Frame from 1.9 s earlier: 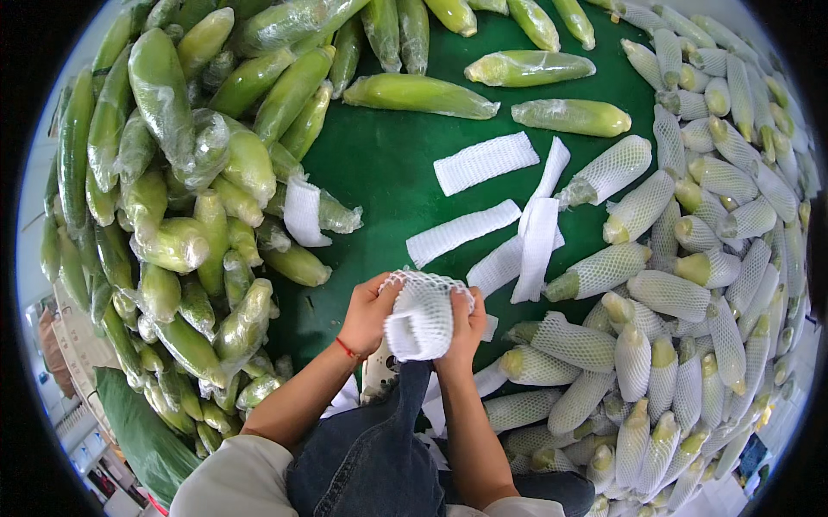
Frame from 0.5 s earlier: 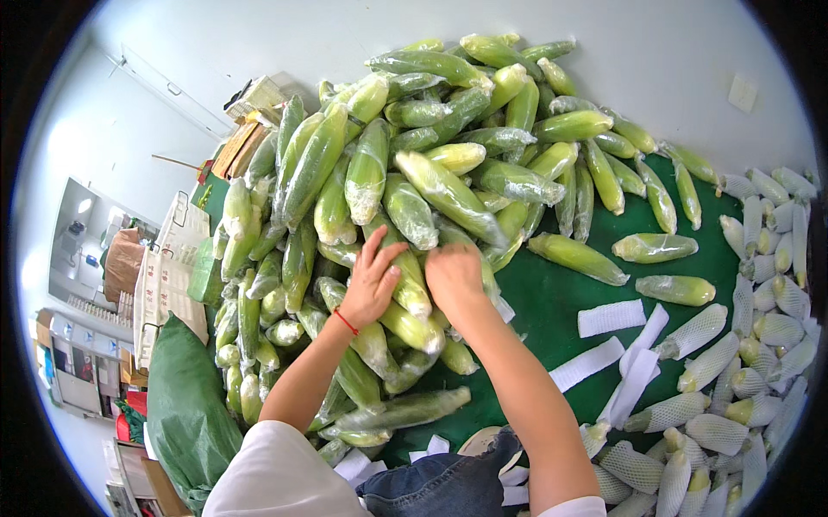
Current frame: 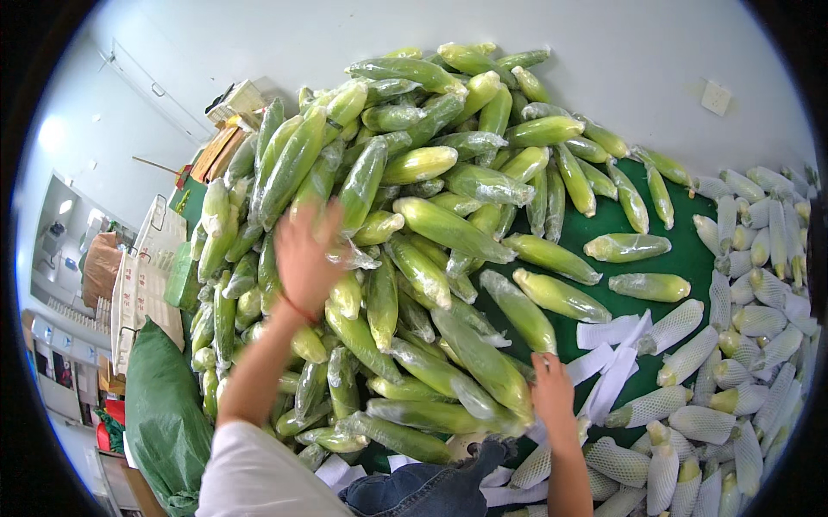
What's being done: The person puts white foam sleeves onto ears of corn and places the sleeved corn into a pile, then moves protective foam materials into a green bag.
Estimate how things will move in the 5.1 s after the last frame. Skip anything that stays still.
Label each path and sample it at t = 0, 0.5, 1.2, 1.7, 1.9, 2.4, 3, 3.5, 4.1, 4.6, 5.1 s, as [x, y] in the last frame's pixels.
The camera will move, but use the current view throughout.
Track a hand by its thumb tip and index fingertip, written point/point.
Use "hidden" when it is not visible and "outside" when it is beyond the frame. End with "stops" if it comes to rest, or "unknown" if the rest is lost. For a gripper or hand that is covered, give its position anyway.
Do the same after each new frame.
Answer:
ear of corn in foam sleeve: hidden [543, 454] [543, 454] [556, 455] [599, 493] hidden hidden hidden hidden hidden hidden
plastic-wrapped ear of corn: hidden hidden [548, 394] [513, 373] [521, 376] [544, 386] [544, 386] [544, 386] [544, 386] [555, 413] [510, 338]
white foam net sleeve: hidden hidden [611, 385] [611, 385] [611, 385] [611, 385] [638, 442] [508, 503] [556, 443] [526, 486] [514, 371]
left hand: [343, 244]/[338, 207] [370, 217]/[346, 185] [544, 421]/[553, 413] [547, 411]/[579, 397] [525, 408]/[560, 389] [534, 434]/[544, 429] [604, 426]/[625, 391] [550, 476]/[553, 470] [548, 430]/[552, 428] [541, 463]/[558, 448] [508, 364]/[522, 346]
right hand: [535, 381]/[537, 359] [543, 386]/[553, 368] [564, 449]/[577, 443] [542, 449]/[586, 446] [599, 488]/[632, 477] [628, 412]/[638, 399] [620, 443]/[653, 421] [538, 483]/[548, 469] [581, 432]/[595, 411] [564, 461]/[567, 441] [527, 376]/[530, 356]

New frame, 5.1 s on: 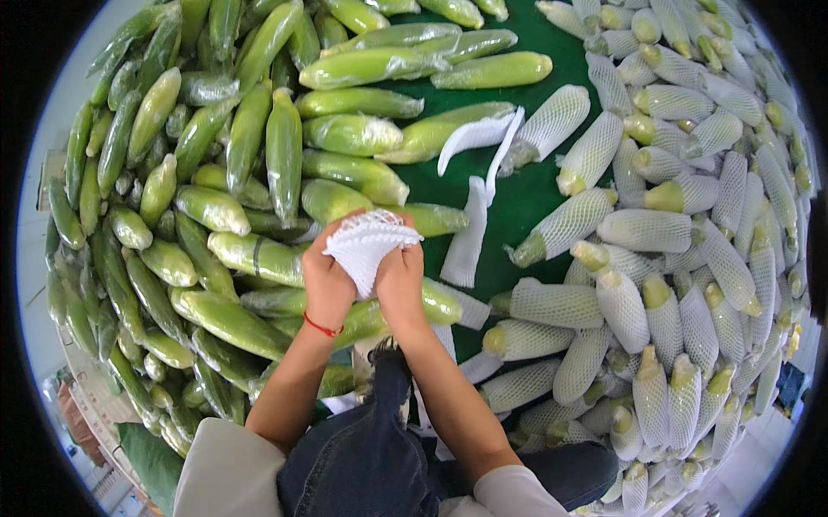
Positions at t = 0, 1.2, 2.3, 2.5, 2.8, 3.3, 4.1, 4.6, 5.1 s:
plastic-wrapped ear of corn: [344, 213] [497, 311] [497, 387] [502, 403] [591, 404] hidden hidden hidden hidden
white foam net sleeve: [369, 248] [497, 434] [489, 389] [491, 402] [586, 388] hidden hidden hidden hidden
plastic-wrapped ear of corn: [420, 220] [420, 220] [420, 220] [420, 220] [420, 220] [420, 220] [420, 220] [409, 263] [514, 296]
white foam net sleeve: [466, 235] [466, 235] [466, 235] [466, 235] [469, 235] [490, 354] [449, 279] [388, 316] [522, 300]
left hand: [351, 246]/[356, 217] [470, 357]/[495, 358] [522, 330]/[526, 320] [501, 271]/[519, 253] [461, 187]/[462, 176] [499, 307]/[509, 291] [420, 264]/[417, 260] [388, 290]/[397, 266] [506, 272]/[506, 271]
right hand: [385, 248]/[376, 223] [471, 389]/[502, 365] [537, 327]/[527, 297] [547, 382]/[498, 348] [635, 396]/[605, 348] [576, 327]/[554, 287] [469, 276]/[471, 243] [427, 302]/[411, 290] [532, 302]/[528, 294]

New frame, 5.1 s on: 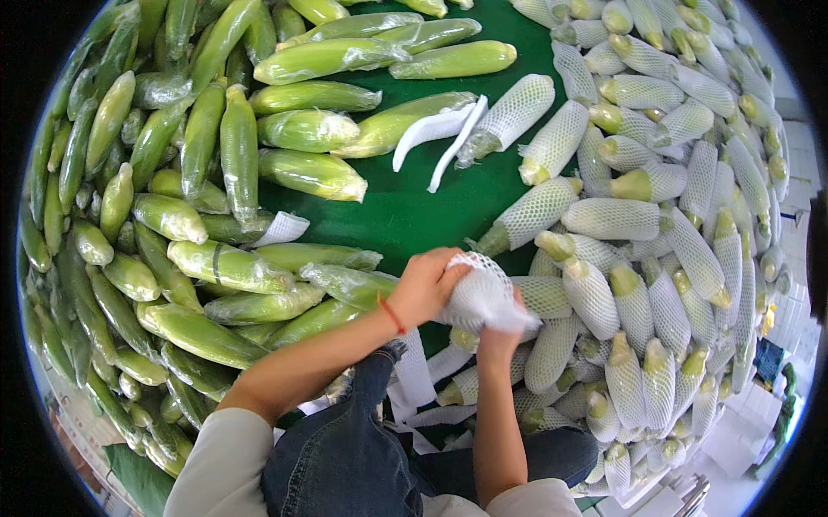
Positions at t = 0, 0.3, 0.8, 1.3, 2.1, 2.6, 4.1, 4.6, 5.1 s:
plastic-wrapped ear of corn: [476, 291] [492, 320] [537, 338] hidden hidden hidden hidden hidden hidden
white foam net sleeve: [484, 295] [483, 320] [591, 358] hidden hidden hidden hidden hidden hidden
plastic-wrapped ear of corn: [349, 284] [349, 284] [349, 284] [349, 284] [349, 284] [422, 321] hidden hidden hidden
white foam net sleeve: [281, 229] [281, 229] [278, 227] [292, 199] [397, 345] [427, 344] hidden hidden hidden
plastic-wrapped ear of corn: [314, 323] [314, 323] [314, 323] [314, 323] [314, 323] [314, 323] [314, 323] [314, 323] [378, 338]
white foam net sleeve: hidden hidden [434, 307] [434, 307] [434, 307] [434, 307] [444, 405] [366, 347] [405, 398]
left hand: [467, 266]/[466, 265] [471, 277]/[480, 287] [264, 237]/[268, 216] [263, 173]/[271, 168] [373, 331]/[369, 304] [404, 309]/[417, 307] [488, 343]/[488, 332] [341, 347]/[338, 342] [382, 372]/[392, 340]
right hand: [495, 295]/[490, 287] [515, 310]/[493, 282] [555, 356]/[510, 309] [612, 242]/[565, 203] [416, 329]/[426, 294] [451, 322]/[448, 311] [508, 336]/[488, 319] [374, 321]/[373, 284] [428, 359]/[417, 349]

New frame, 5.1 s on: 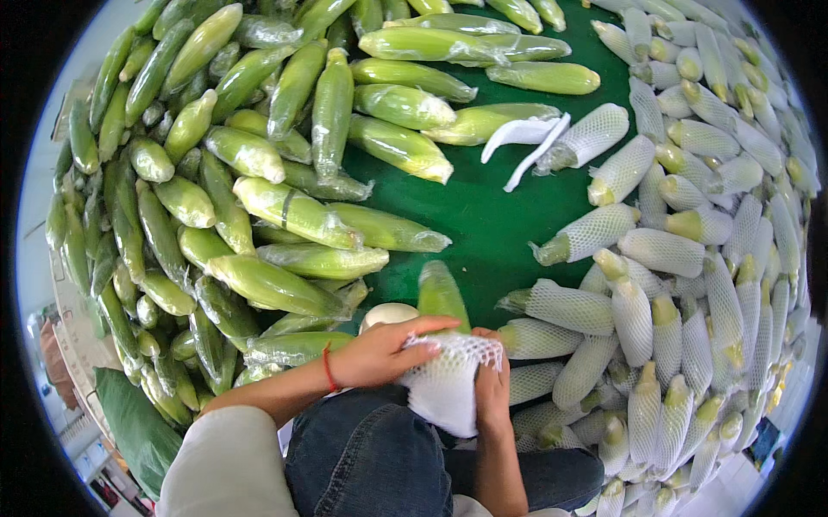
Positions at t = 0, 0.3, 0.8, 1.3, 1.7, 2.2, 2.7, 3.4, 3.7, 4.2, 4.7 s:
plastic-wrapped ear of corn: [442, 310] [479, 306] [531, 363] [669, 451] hidden hidden hidden hidden hidden hidden hidden
white foam net sleeve: [449, 379] [479, 313] [531, 344] [684, 448] hidden hidden hidden hidden hidden hidden hidden
plastic-wrapped ear of corn: [300, 349] [300, 349] [300, 349] [300, 349] [300, 349] [300, 349] [448, 297] [561, 286] [563, 288] [551, 290] [508, 322]
white foam net sleeve: hidden hidden hidden [433, 368] [489, 411] [425, 350] [409, 366] [540, 290] [546, 289] [535, 288] [499, 307]
left hand: [436, 348]/[450, 319] [469, 270]/[472, 264] [516, 279]/[515, 266] [440, 322]/[450, 307] [521, 343]/[547, 325] [398, 342]/[405, 334] [384, 326]/[410, 295] [528, 250]/[538, 253] [536, 256]/[537, 261] [535, 257]/[537, 261] [520, 262]/[522, 261]
right hand: [477, 347]/[469, 335] [510, 298]/[501, 294] [541, 292]/[511, 272] [681, 455]/[673, 414] [590, 359]/[581, 328] [429, 343]/[429, 331] [426, 340]/[442, 301] [577, 281]/[563, 271] [576, 284]/[568, 273] [564, 274]/[550, 273] [544, 280]/[540, 275]

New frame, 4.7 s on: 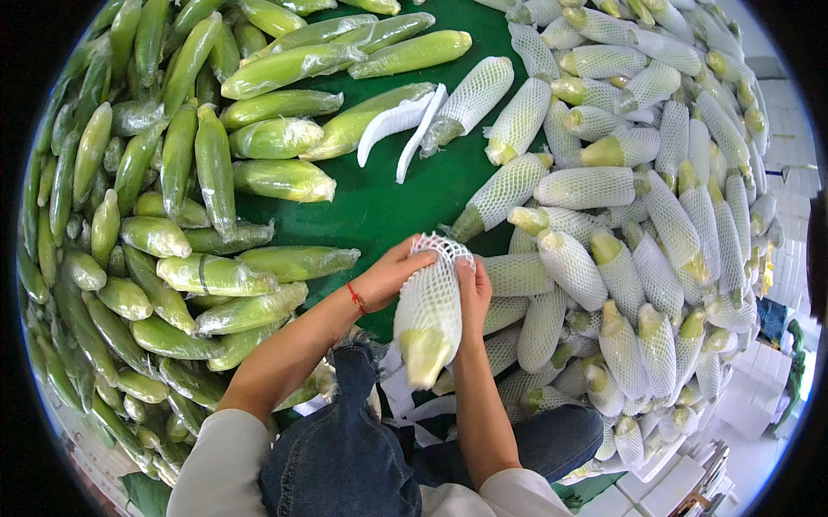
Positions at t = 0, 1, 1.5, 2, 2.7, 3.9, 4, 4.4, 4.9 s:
plastic-wrapped ear of corn: [298, 262] [298, 262] [298, 262] [298, 262] [298, 262] [366, 228] [381, 223] [366, 289] [534, 230]
white foam net sleeve: [420, 132] [458, 377] [426, 392] [404, 334] [350, 289] [367, 229] [381, 222] [365, 281] [536, 224]
white foam net sleeve: [388, 123] [388, 123] [388, 123] [388, 123] [388, 123] [388, 123] [388, 123] [388, 123] [389, 224]
left hand: [435, 251]/[441, 247] [456, 307]/[463, 290] [404, 348]/[397, 332] [353, 295]/[353, 299] [325, 298]/[310, 267] [320, 199]/[334, 213] [328, 198]/[336, 211] [331, 225]/[341, 230] [400, 123]/[418, 93]
right hand: [464, 261]/[460, 256] [470, 322]/[481, 265] [408, 326]/[409, 333] [395, 294]/[385, 307] [353, 265]/[338, 261] [389, 199]/[377, 206] [392, 197]/[381, 204] [380, 224]/[372, 230] [574, 226]/[515, 205]

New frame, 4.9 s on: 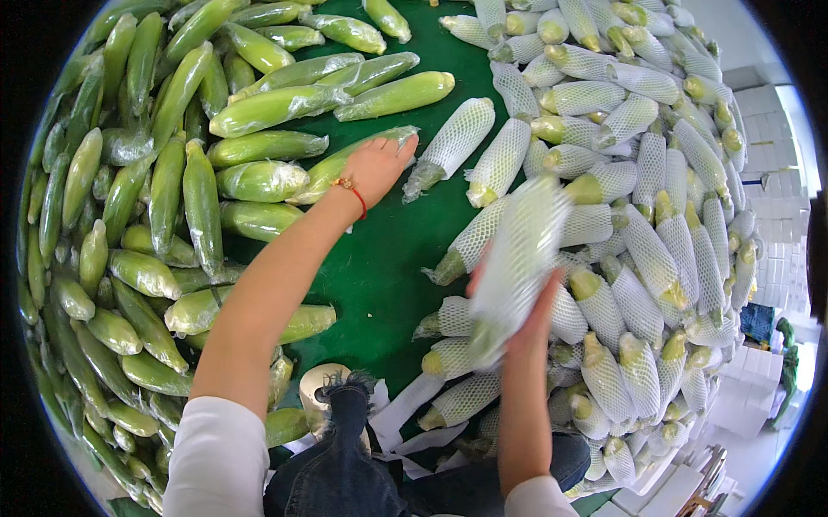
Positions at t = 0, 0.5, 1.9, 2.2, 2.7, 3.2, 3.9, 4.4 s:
plastic-wrapped ear of corn: [515, 271] [538, 117] stops
white foam net sleeve: [517, 265] [538, 117] stops
plastic-wrapped ear of corn: [291, 323] [291, 323] [291, 323] [277, 336] [342, 336] [414, 364] [667, 153] [667, 153]
white foam net sleeve: [373, 281] [382, 386] [339, 369] [332, 369] [342, 330] [413, 358] [671, 157] [671, 157]
white foam net sleeve: hidden hidden hidden hidden hidden hidden [417, 380] [344, 357]
left hand: [386, 167]/[405, 138] [389, 350]/[388, 334] [321, 365]/[303, 328] [311, 366]/[296, 327] [322, 305]/[328, 302] [376, 293]/[382, 283] [398, 330]/[398, 312] [349, 366]/[355, 350]
right hand: [554, 271]/[497, 250] [398, 341]/[393, 308] [350, 359]/[347, 319] [341, 359]/[332, 339] [363, 303]/[357, 306] [440, 359]/[392, 352] [455, 317]/[445, 283] [375, 329]/[371, 334]

